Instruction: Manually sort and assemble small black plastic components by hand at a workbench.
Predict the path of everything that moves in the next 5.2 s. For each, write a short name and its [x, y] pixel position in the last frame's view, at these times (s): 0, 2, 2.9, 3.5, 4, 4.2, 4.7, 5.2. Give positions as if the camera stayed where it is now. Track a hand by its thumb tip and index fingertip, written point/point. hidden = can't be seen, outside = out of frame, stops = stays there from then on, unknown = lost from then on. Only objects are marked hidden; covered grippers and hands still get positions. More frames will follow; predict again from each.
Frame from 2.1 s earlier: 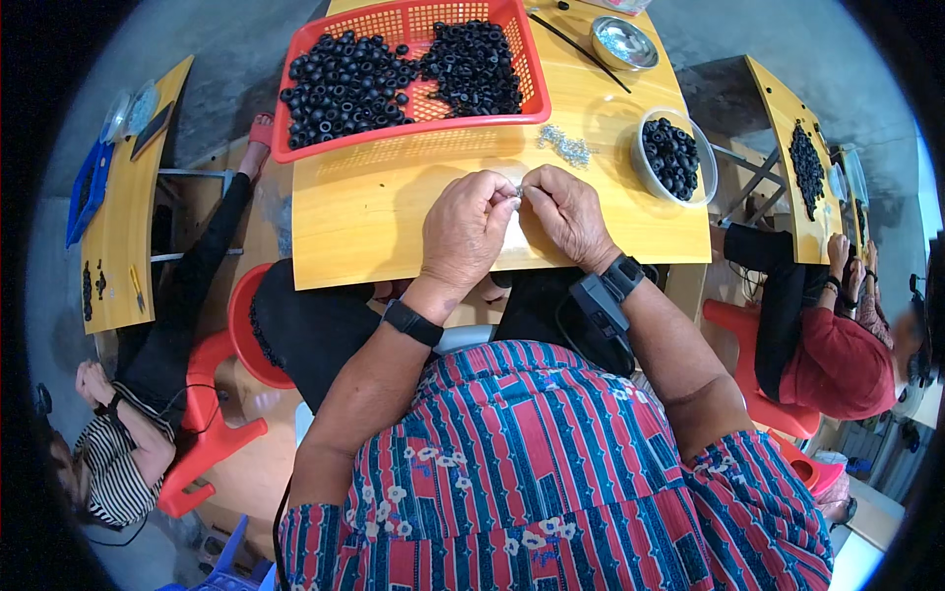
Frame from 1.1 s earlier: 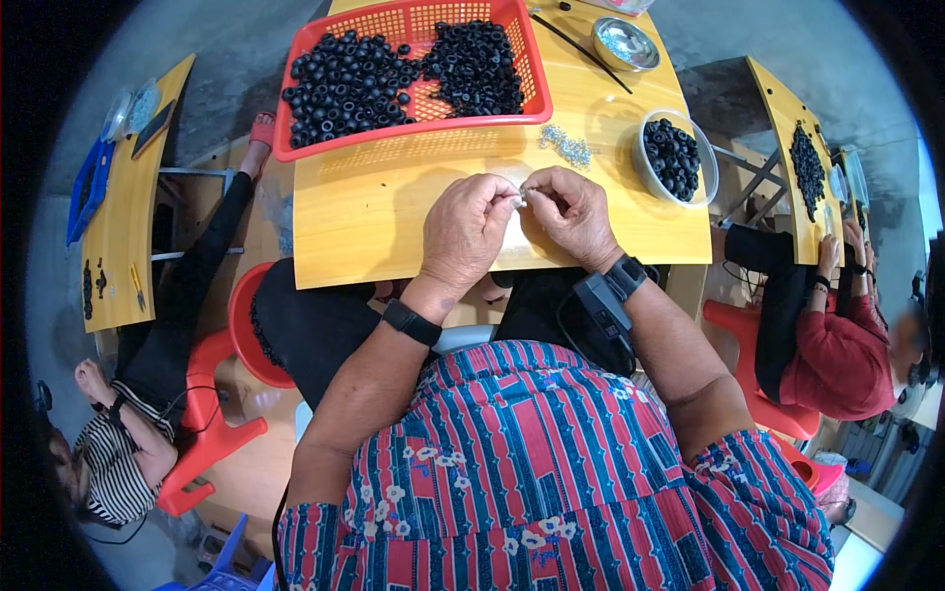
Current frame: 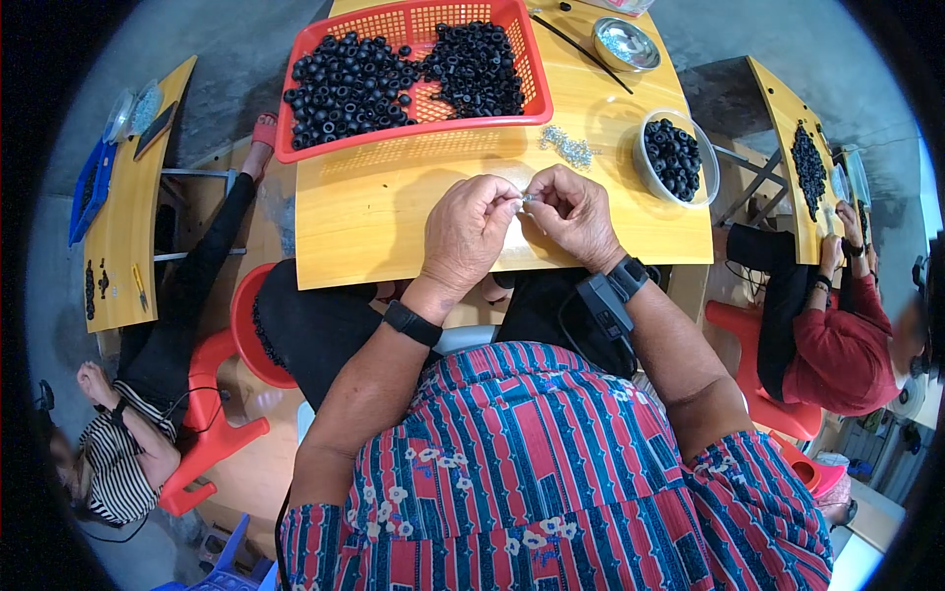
right hand: [527, 206]/[530, 199] [524, 204]/[529, 198] [523, 206]/[519, 195] [522, 208]/[525, 203] [521, 208]/[528, 204] [521, 207]/[529, 203] [531, 193]/[544, 195] [536, 187]/[542, 185]

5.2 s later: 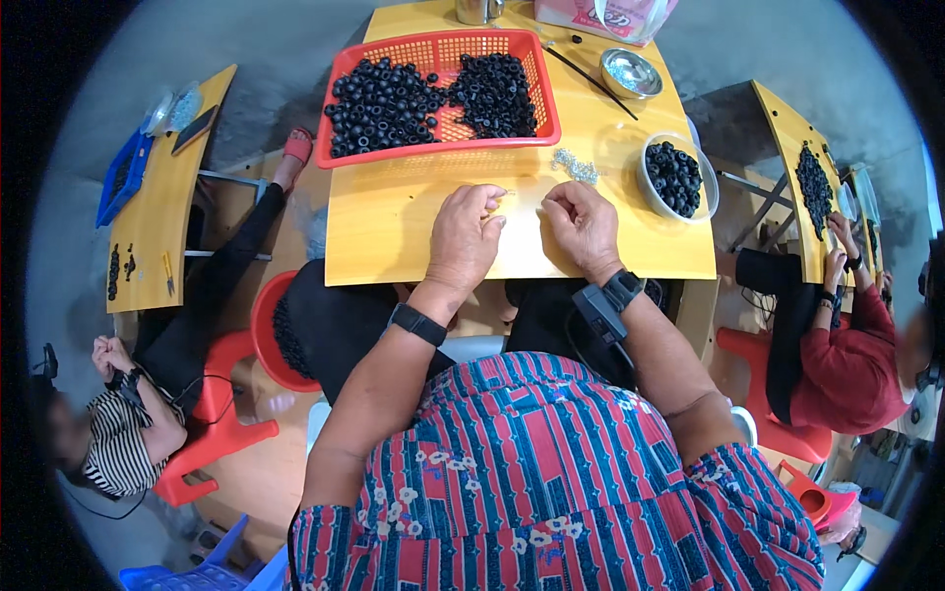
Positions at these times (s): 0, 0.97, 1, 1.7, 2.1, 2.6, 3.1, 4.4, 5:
round black plastic shell: hidden hidden hidden hidden hidden [452, 107] [493, 214] [473, 266] [474, 259]
left hand: [498, 221]/[500, 195] [482, 255]/[487, 234] [482, 257]/[487, 237] [487, 267]/[493, 248] [491, 270]/[496, 250] [489, 263]/[495, 247] [468, 254]/[472, 237] [464, 264]/[471, 258] [464, 260]/[473, 252]
right hand: [547, 205]/[553, 204] [581, 189]/[571, 183] [582, 189]/[572, 183] [513, 100]/[506, 95] [455, 128]/[444, 118] [458, 116]/[446, 107] [506, 220]/[488, 201] [546, 213]/[547, 207] [540, 214]/[544, 207]

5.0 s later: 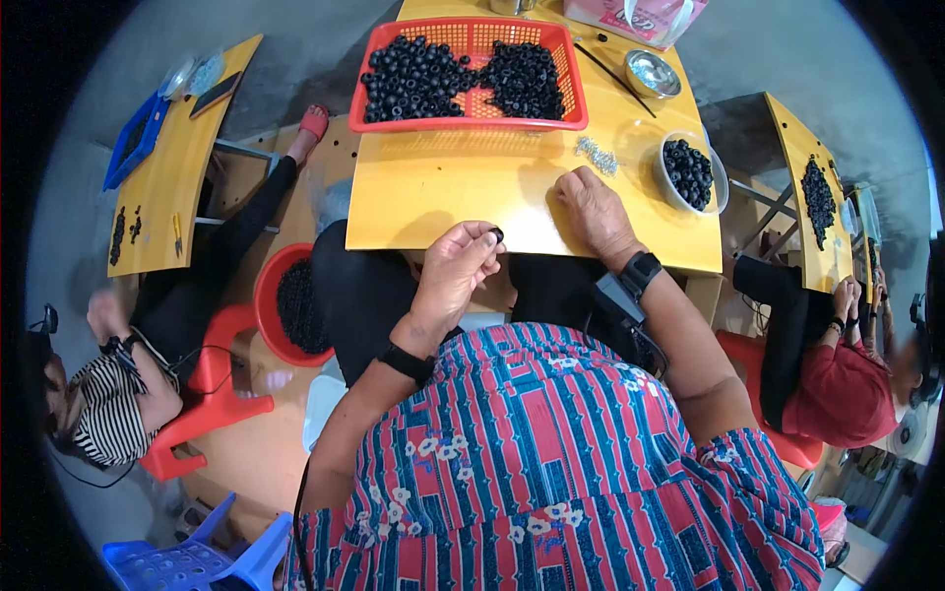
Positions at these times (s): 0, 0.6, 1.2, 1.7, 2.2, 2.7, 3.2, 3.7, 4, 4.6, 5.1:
right hand: [560, 200]/[564, 193] [508, 232]/[508, 227] [498, 224]/[501, 220] [497, 220]/[499, 208] [491, 204]/[491, 199] [500, 202]/[497, 193] [500, 211]/[495, 199] [502, 93]/[497, 85] [494, 97]/[487, 89] stops

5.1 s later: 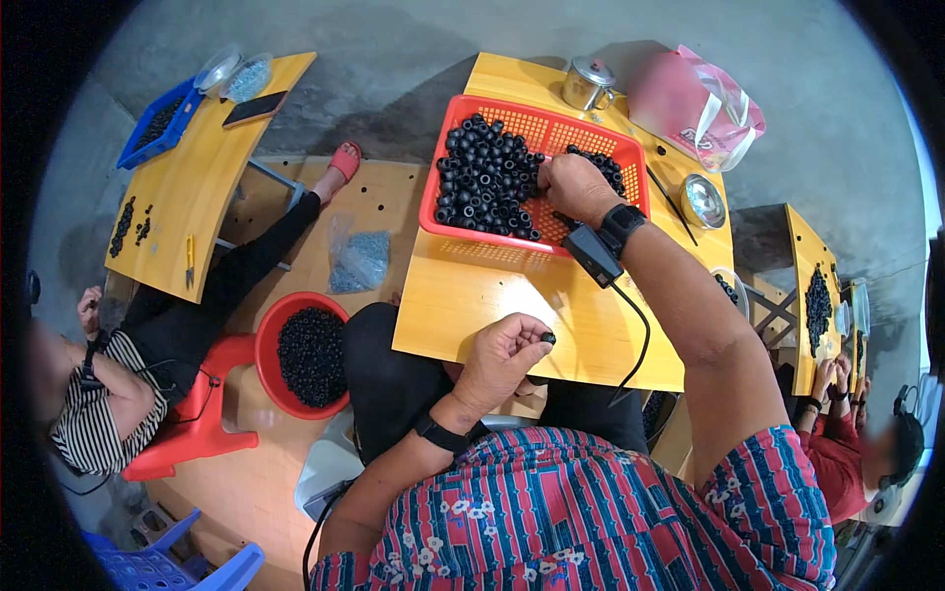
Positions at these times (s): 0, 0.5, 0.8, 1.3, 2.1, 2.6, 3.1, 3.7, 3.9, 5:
round black plastic shell: [548, 338] [552, 335] [545, 334] [525, 369] [537, 384] [539, 384] [538, 385] [535, 383] [532, 383] [529, 378]
small black plastic plunger: hidden hidden [567, 199] [565, 350] [555, 382] [553, 381] [550, 381] [545, 376] stops
left hand: [545, 347]/[545, 336] [545, 346]/[545, 335] [541, 344]/[541, 331] [521, 377]/[524, 359] [530, 393]/[534, 376] [535, 392]/[535, 377] [536, 392]/[536, 379] [533, 389]/[533, 378] [530, 389]/[531, 377] [526, 387]/[526, 374]
right hand: [554, 189]/[550, 189] [554, 185]/[546, 181] [572, 203]/[565, 194] [572, 355]/[557, 342] [561, 383]/[546, 378] [560, 383]/[547, 379] [556, 384]/[547, 378] [549, 378]/[540, 371] stops

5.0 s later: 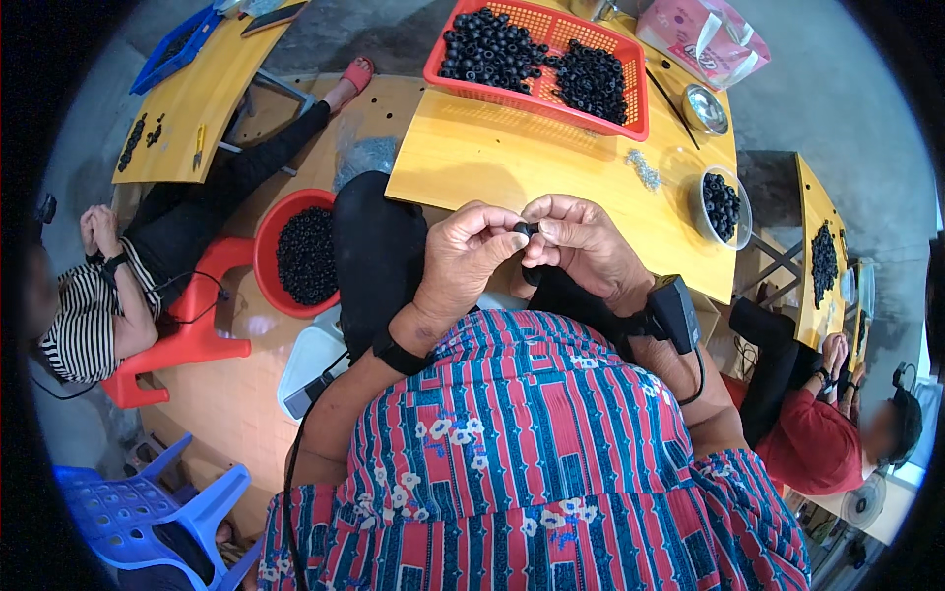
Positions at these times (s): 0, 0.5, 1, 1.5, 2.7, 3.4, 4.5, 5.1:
round black plastic shell: [521, 229] [524, 230] [524, 237] [522, 238] [523, 238] [526, 249] [526, 226] hidden
left hand: [517, 238]/[518, 225] [526, 241]/[524, 224] [524, 248]/[524, 231] [521, 247]/[522, 228] [537, 251]/[536, 202] [535, 257]/[537, 219] [526, 231]/[534, 204] [519, 237]/[532, 217]
right hand: [543, 222]/[526, 218] [547, 219]/[522, 231] [550, 227]/[524, 238] [545, 231]/[517, 239] [530, 251]/[521, 239] [528, 266]/[519, 247] [535, 224]/[515, 233] [715, 192]/[717, 188]

